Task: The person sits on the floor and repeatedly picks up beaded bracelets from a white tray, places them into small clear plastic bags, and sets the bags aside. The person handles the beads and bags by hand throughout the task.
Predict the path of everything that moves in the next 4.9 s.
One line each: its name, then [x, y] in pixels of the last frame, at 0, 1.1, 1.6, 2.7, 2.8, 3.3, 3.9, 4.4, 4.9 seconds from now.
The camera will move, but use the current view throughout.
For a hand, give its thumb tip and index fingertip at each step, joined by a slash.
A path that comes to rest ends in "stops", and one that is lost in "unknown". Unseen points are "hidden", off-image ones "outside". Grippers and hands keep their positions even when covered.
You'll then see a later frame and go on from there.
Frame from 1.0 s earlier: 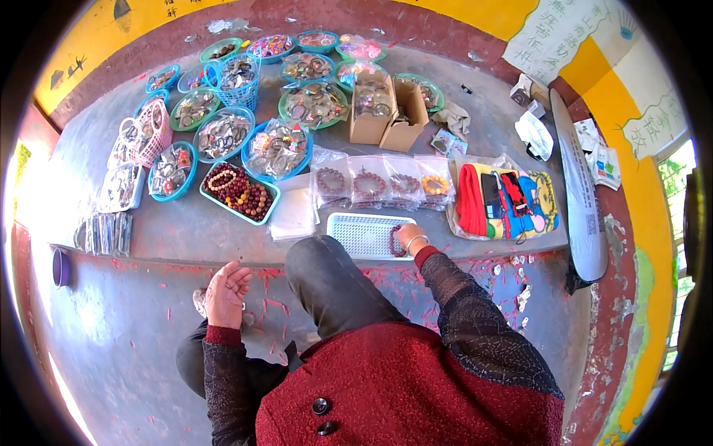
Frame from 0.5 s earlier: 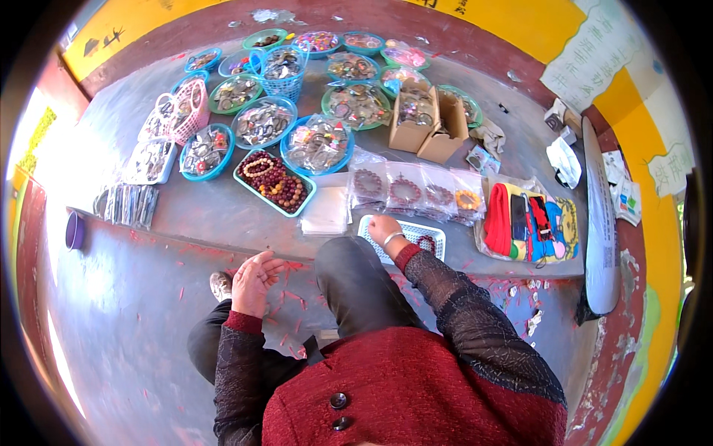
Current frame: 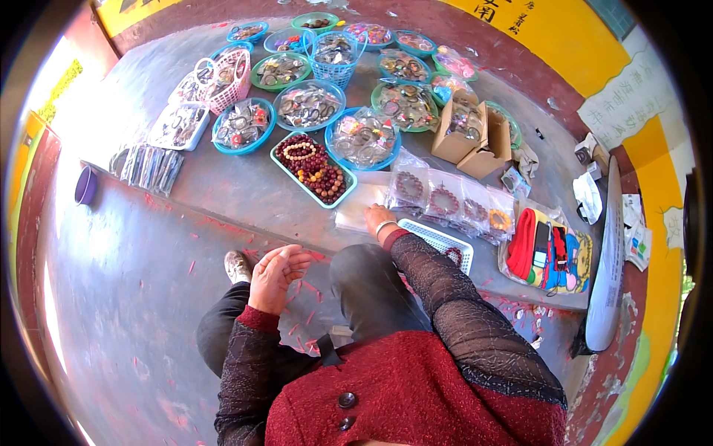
small clear plastic zip bag: [362, 207] [361, 208] [360, 207] [327, 259] [326, 270] [328, 277] [333, 282] [327, 291] [322, 292]
left hand: [282, 251]/[297, 247] [291, 249]/[305, 246] [292, 251]/[307, 247] [293, 234]/[324, 240] [297, 237]/[321, 241] [306, 261]/[311, 247] [317, 270]/[323, 255] [316, 268]/[318, 262] [323, 272]/[320, 268]
right hand: [370, 218]/[369, 215] [375, 209]/[374, 211] [376, 220]/[376, 219] [355, 289]/[347, 280] [357, 301]/[347, 293] [376, 242]/[369, 227] [356, 265]/[352, 255] [354, 274]/[354, 239] [346, 278]/[342, 266]

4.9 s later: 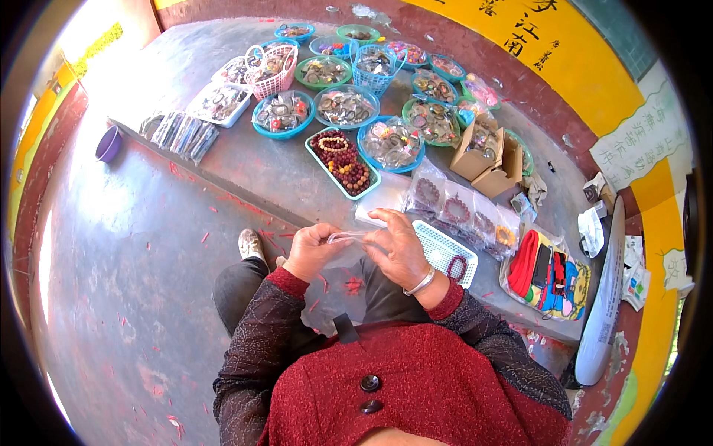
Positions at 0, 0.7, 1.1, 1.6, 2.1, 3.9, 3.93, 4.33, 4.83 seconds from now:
dark red beaded bracelet: [457, 268] [457, 268] [457, 268] [457, 268] [457, 268] [454, 262] [452, 259] [385, 228] [347, 248]
small clear plastic zip bag: [349, 252] [350, 244] [351, 251] [353, 249] [352, 237] [351, 238] [350, 240] [349, 242] hidden
left hand: [347, 243]/[345, 240] [347, 240]/[349, 233] [351, 246]/[356, 238] [350, 246]/[355, 231] [341, 247]/[343, 234] [330, 237]/[327, 235] [329, 237]/[326, 235] [332, 239]/[329, 238] [341, 242]/[341, 242]
right hand: [369, 249]/[368, 236] [371, 242]/[369, 236] [364, 259]/[359, 249] [363, 258]/[353, 249] [350, 266]/[350, 259] [453, 258]/[453, 253] [451, 255]/[450, 249] [399, 232]/[395, 222] [357, 250]/[350, 243]

